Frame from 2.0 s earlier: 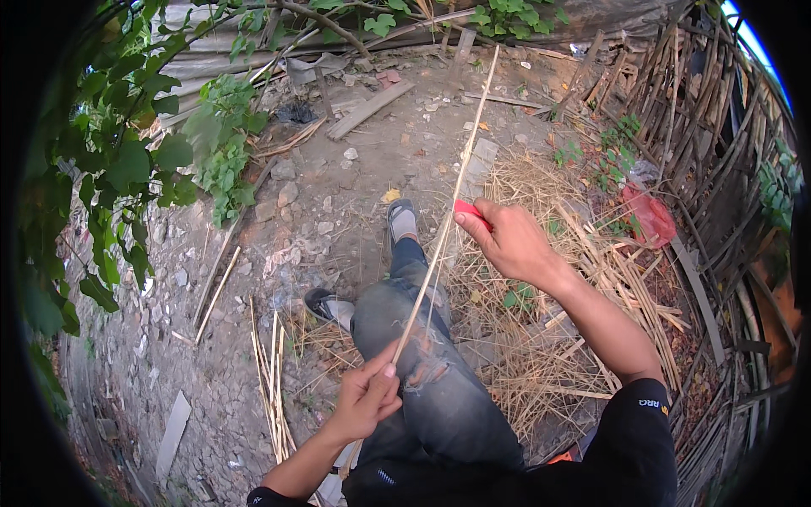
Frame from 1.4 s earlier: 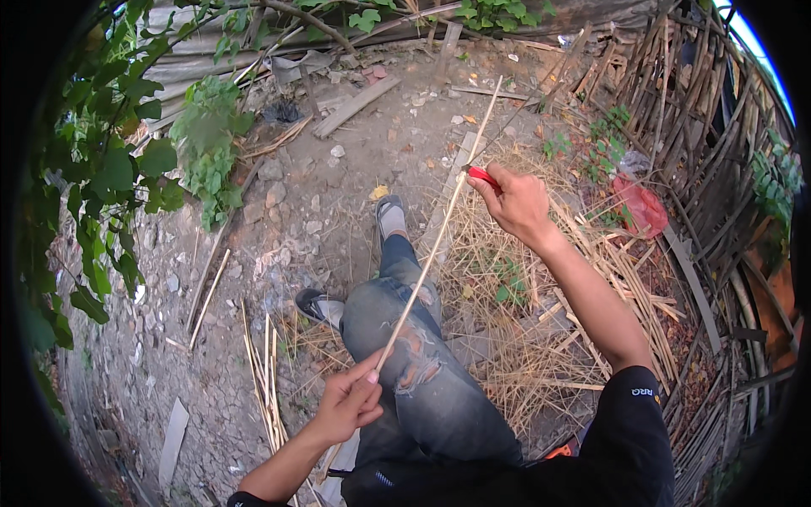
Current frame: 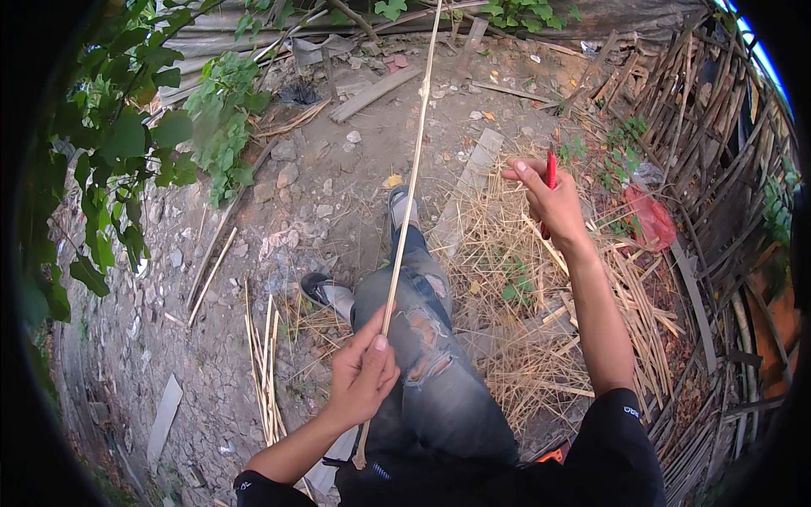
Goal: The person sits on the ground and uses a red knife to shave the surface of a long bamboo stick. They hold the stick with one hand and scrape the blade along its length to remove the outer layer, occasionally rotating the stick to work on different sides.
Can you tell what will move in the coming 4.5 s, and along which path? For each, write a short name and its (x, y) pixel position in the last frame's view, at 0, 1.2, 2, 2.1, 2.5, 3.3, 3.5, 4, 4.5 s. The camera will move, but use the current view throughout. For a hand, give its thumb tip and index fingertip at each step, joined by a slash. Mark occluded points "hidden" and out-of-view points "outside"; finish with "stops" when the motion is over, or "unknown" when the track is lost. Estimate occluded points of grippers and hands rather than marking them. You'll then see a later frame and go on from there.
red utility knife: (550, 180) (514, 260) (458, 275) (437, 301) (440, 286) (511, 176) (506, 174) (521, 178) (518, 191)
thin bamboo strip: (400, 247) (449, 266) (418, 277) (418, 277) (414, 287) (408, 307) (404, 307) (403, 328) (399, 344)
left hand: (382, 339)/(392, 303) (416, 310)/(418, 259) (392, 334)/(402, 305) (398, 332)/(405, 304) (396, 338)/(407, 313) (369, 372)/(382, 349) (366, 367)/(383, 348) (371, 369)/(391, 352) (381, 375)/(393, 354)
right hand: (518, 166)/(510, 169) (514, 249)/(483, 235) (451, 291)/(471, 280) (435, 318)/(457, 307) (431, 305)/(449, 296) (504, 178)/(515, 191) (499, 177)/(511, 187) (496, 182)/(513, 179) (516, 185)/(509, 175)

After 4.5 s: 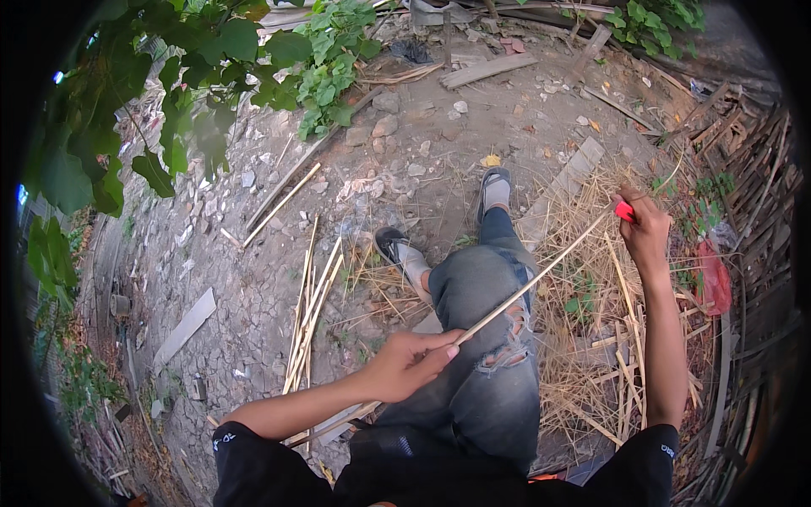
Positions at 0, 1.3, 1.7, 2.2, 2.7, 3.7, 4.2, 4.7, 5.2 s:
red utility knife: (625, 212) (609, 205) (620, 197) (625, 196) (665, 190) (657, 264) (636, 372) (617, 360) (712, 357)
thin bamboo strip: (479, 326) (510, 225) (477, 232) (505, 248) (557, 221) (339, 224) (327, 301) (340, 281) (356, 257)
left hand: (451, 351)/(468, 333) (485, 258)/(501, 246) (421, 277)/(446, 294) (441, 307)/(459, 300) (424, 313)/(430, 295) (276, 364)/(280, 374) (300, 409)/(282, 388) (319, 341)/(321, 316) (346, 355)/(345, 334)
right hand: (624, 205)/(621, 193) (576, 183)/(556, 174) (593, 172)/(581, 174) (596, 167)/(589, 167) (658, 150)/(649, 144) (645, 244)/(643, 245) (627, 373)/(635, 373) (611, 365)/(619, 360) (710, 348)/(713, 352)

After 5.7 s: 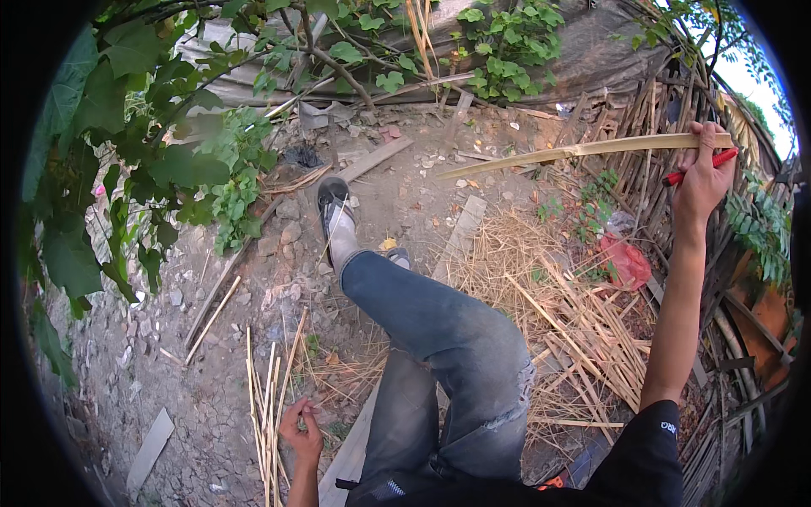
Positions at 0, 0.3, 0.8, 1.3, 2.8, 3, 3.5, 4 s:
red utility knife: (703, 166) (658, 116) (579, 157) (490, 258) (406, 271) (411, 279) (457, 227) (429, 241)
wide bamboo strip with a knot: (577, 150) (495, 174) (489, 245) (455, 235) (392, 255) (401, 266) (397, 292) (405, 278)
left hand: (304, 409)/(306, 399) (320, 371)/(312, 351) (445, 321)/(451, 303) (443, 304)/(449, 296) (389, 286)/(387, 269) (395, 299)/(395, 278) (385, 322)/(393, 301) (396, 299)/(409, 290)
right hand: (709, 126)/(704, 122) (662, 66)/(654, 63) (572, 112)/(555, 114) (474, 278)/(475, 282) (400, 277)/(409, 276) (407, 285)/(419, 283) (446, 231)/(456, 247) (411, 246)/(419, 256)

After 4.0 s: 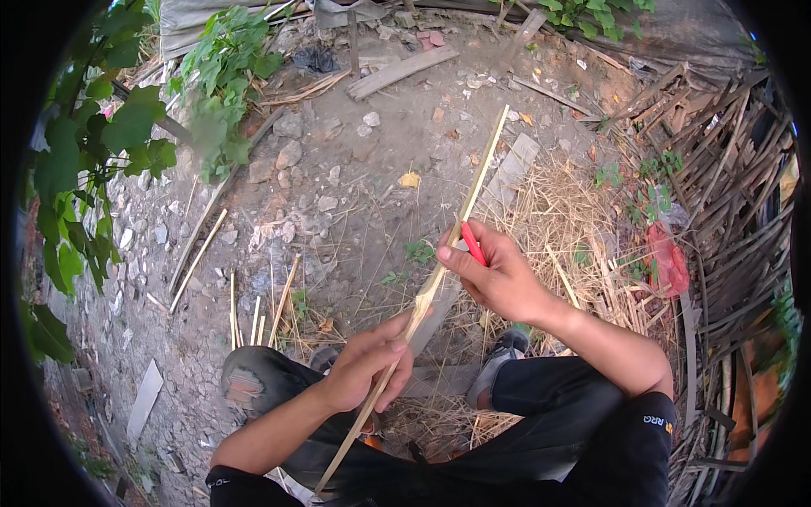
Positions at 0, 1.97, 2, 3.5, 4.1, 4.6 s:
red utility knife: (473, 245) (478, 256) (460, 277) (607, 164) (473, 310) (454, 306)
wide bamboo strip with a knot: (422, 302) (402, 319) (403, 318) (420, 371) (427, 318) (419, 321)
left hand: (402, 343)/(425, 309) (400, 352)/(397, 309) (402, 351)/(398, 307) (414, 383)/(417, 350) (419, 346)/(418, 311) (414, 350)/(411, 311)
right hand: (441, 251)/(450, 262) (479, 264)/(482, 272) (455, 287)/(461, 287) (602, 164)/(602, 189) (467, 319)/(476, 315) (448, 313)/(469, 312)

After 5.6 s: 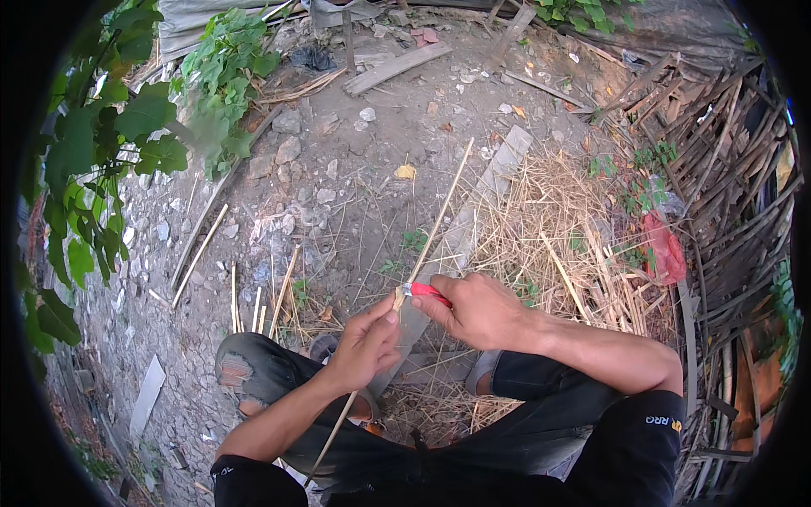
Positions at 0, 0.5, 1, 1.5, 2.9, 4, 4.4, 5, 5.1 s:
red utility knife: (428, 293) (585, 183) (430, 308) (524, 207) (439, 260) (459, 240) (428, 307) (497, 206) (482, 238)
wide bamboo strip with a knot: (398, 302) (391, 331) (401, 310) (395, 323) (398, 299) (393, 314) (394, 320) (405, 328) (405, 327)
left hand: (393, 317)/(407, 293) (382, 348)/(400, 322) (397, 325)/(410, 296) (386, 347)/(397, 316) (382, 320)/(405, 301) (386, 336)/(399, 307) (386, 339)/(397, 309) (394, 349)/(405, 321) (399, 349)/(409, 322)
right hand: (421, 303)/(444, 302) (585, 179)/(582, 204) (424, 319)/(444, 318) (519, 210)/(525, 231) (429, 273)/(448, 270) (451, 244)/(468, 250) (425, 319)/(440, 308) (481, 219)/(494, 236) (472, 240)/(487, 252)

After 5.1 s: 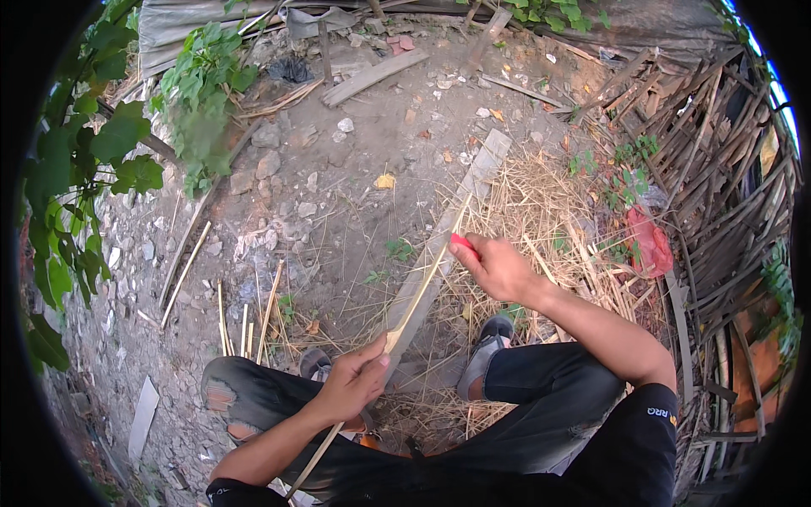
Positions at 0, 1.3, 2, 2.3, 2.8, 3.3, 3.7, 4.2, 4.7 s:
red utility knife: (464, 245) (425, 285) (416, 308) (456, 268) (468, 233) (409, 302) (407, 303) (402, 266) (434, 188)
wide bamboo strip with a knot: (392, 338) (384, 324) (388, 329) (386, 328) (379, 324) (377, 321) (376, 320) (365, 323) (356, 314)
left hand: (387, 360)/(396, 333) (382, 352)/(377, 319) (385, 354)/(383, 322) (384, 354)/(386, 320) (377, 352)/(380, 318) (375, 348)/(376, 316) (376, 345)/(379, 316) (364, 347)/(366, 316) (354, 339)/(356, 304)
right hand: (454, 248)/(470, 259) (416, 297)/(438, 286) (409, 317)/(430, 310) (443, 280)/(463, 280) (456, 240)/(474, 257) (399, 309)/(423, 304) (407, 289)/(431, 282) (392, 278)/(418, 274) (423, 193)/(443, 209)

